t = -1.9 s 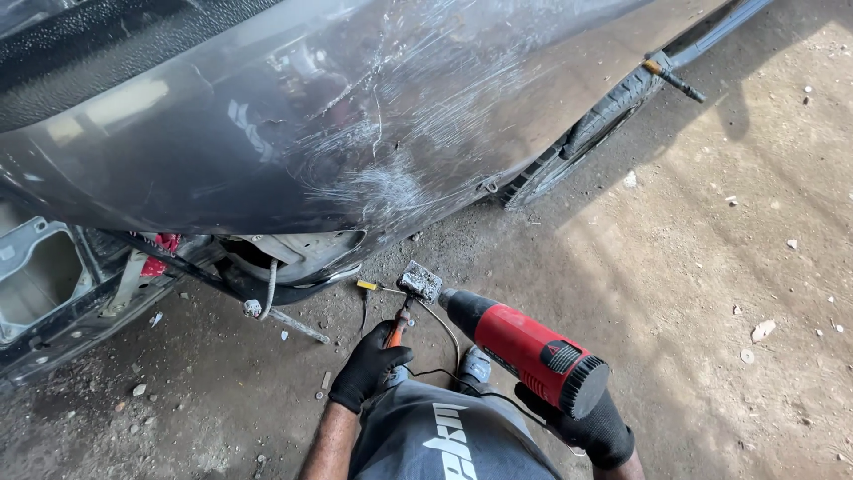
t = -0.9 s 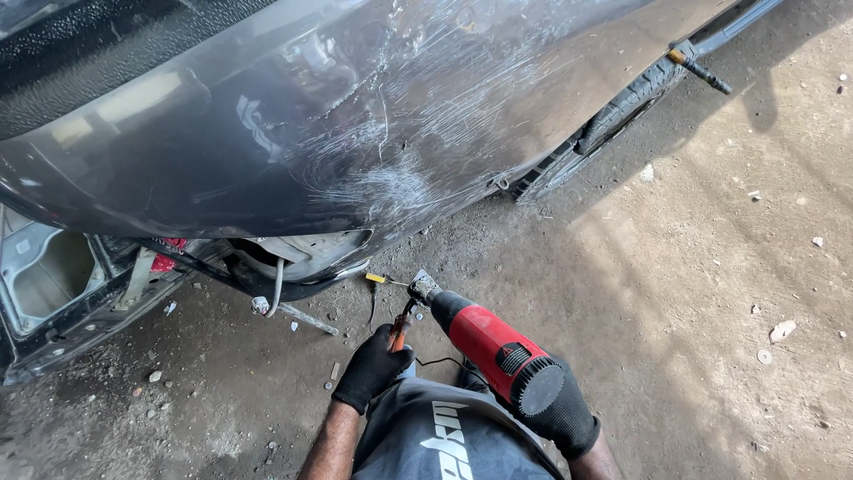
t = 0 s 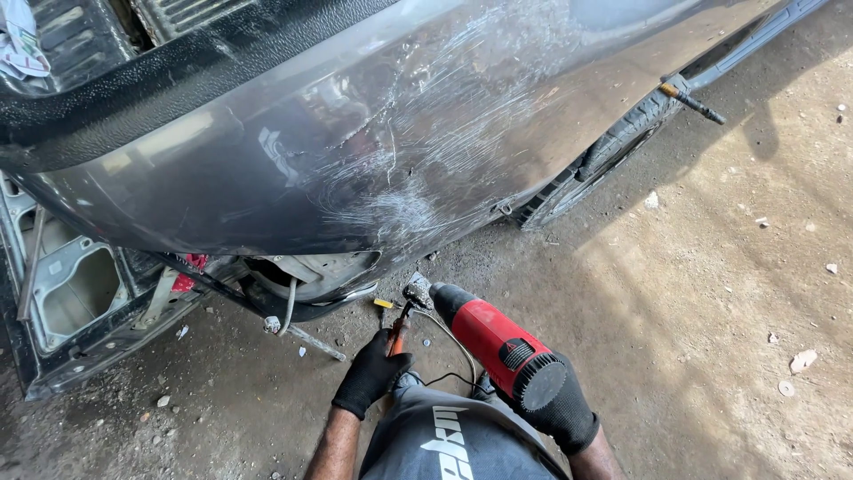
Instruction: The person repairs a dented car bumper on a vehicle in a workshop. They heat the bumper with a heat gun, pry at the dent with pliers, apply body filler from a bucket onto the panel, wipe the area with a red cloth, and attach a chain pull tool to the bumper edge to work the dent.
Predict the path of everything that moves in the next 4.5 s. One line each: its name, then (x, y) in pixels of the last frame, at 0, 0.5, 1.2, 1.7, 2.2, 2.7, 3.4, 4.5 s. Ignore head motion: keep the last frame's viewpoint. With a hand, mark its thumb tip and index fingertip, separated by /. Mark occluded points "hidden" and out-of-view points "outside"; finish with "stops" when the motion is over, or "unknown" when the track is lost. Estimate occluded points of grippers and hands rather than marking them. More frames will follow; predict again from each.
red and black heat gun: (496, 343) (471, 313) (467, 301) (503, 284) (518, 270) (502, 271) (533, 264) (489, 275)
orange-handled pliers: (397, 337) (380, 341) (369, 344) (378, 337) (379, 336) (380, 334) (383, 333) (385, 330)
silver foil-backed square patch: (417, 289) (402, 295) (389, 299) (398, 293) (400, 294) (401, 292) (404, 292) (407, 285)
left hand: (410, 359)/(395, 338) (392, 361)/(380, 347) (381, 363)/(372, 350) (388, 358)/(379, 347) (389, 359)/(380, 347) (392, 357)/(382, 346) (396, 354)/(385, 344) (399, 351)/(390, 333)
right hand: (497, 385)/(502, 358) (474, 350)/(479, 329) (457, 333)/(460, 327) (486, 311)/(485, 306) (501, 293)/(500, 290) (492, 300)/(489, 291) (517, 295)/(513, 284) (483, 318)/(489, 296)

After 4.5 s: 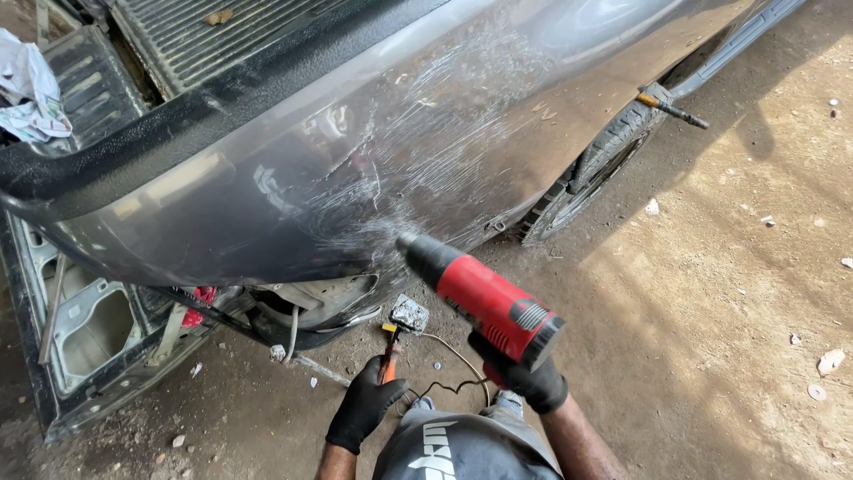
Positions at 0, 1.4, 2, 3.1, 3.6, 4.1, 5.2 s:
red and black heat gun: (484, 299) (512, 368) (509, 363) (515, 362) (529, 355) (523, 350) (513, 362)
silver foil-backed square patch: (409, 313) (423, 319) (419, 319) (420, 323) (424, 322) stops
left hand: (405, 381)/(396, 363) (416, 385)/(404, 366) (415, 385)/(405, 369) (414, 390)/(404, 377) (419, 389)/(408, 378) (419, 388)/(408, 375) (420, 385)/(407, 371)
right hand: (481, 342)/(485, 319) (513, 409)/(516, 370) (512, 406)/(515, 378) (515, 402)/(518, 366) (529, 397)/(537, 382) (526, 394)/(532, 372) (516, 394)/(510, 357)

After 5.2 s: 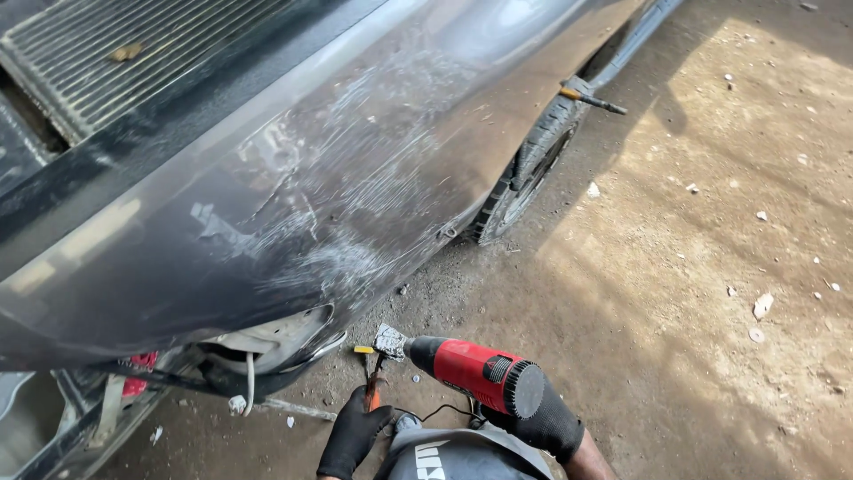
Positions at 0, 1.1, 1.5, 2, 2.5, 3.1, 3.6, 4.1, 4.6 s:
red and black heat gun: (475, 372) (492, 364) (478, 369) (486, 366) (488, 364) (479, 351) (493, 325) (447, 336) (474, 279)
orange-handled pliers: (373, 387) (381, 382) (383, 385) (381, 388) (382, 381) (377, 372) (362, 350) (355, 354) (345, 361)
silver foil-backed square patch: (391, 341) (400, 337) (400, 339) (402, 343) (399, 334) (391, 322) (386, 301) (380, 308) (374, 315)
left hand: (390, 408)/(376, 395) (395, 404)/(385, 380) (395, 409)/(382, 385) (395, 413)/(378, 388) (395, 405)/(385, 381) (393, 393)/(380, 369) (374, 374)/(366, 345) (359, 380)/(358, 354) (353, 388)/(354, 358)
right hand: (481, 405)/(472, 368) (499, 406)/(498, 370) (486, 411)/(486, 374) (493, 408)/(491, 365) (491, 403)/(491, 365) (483, 391)/(483, 356) (488, 370)/(488, 353) (445, 394)/(441, 377) (458, 323)/(462, 314)

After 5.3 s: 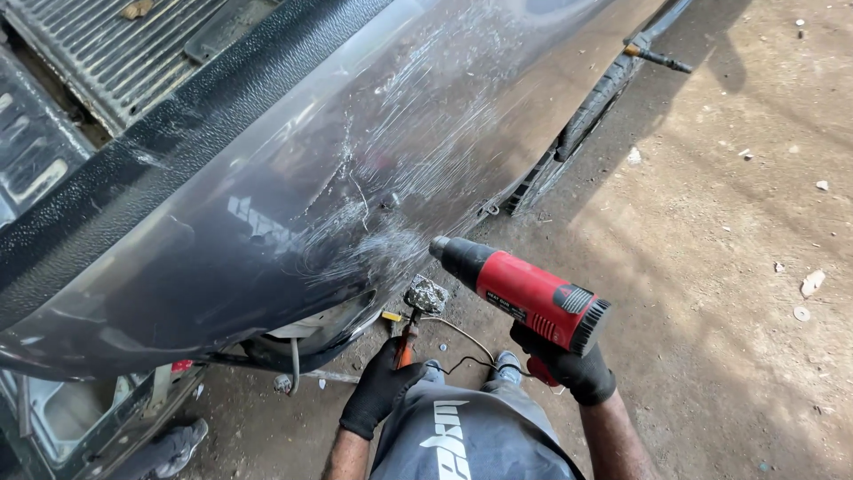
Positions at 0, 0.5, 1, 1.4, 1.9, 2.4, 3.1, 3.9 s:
red and black heat gun: (525, 292) (509, 324) (502, 299) (467, 348) (235, 436) (178, 282) (155, 325) (53, 379)
orange-handled pliers: (407, 345) (398, 347) (391, 372) (341, 426) outside outside outside outside
silver foil-backed square patch: (426, 295) (412, 299) (400, 322) (338, 368) outside outside outside (135, 454)
left hand: (423, 367)/(412, 339) (418, 366)/(405, 354) (410, 388)/(401, 378) (361, 438)/(355, 432) outside outside outside outside
right hand: (527, 338)/(526, 324) (511, 370)/(510, 333) (498, 334)/(501, 305) (481, 378)/(480, 361) (283, 464)/(264, 432) (192, 312)/(190, 280) (173, 373)/(177, 329) (160, 444)/(158, 435)

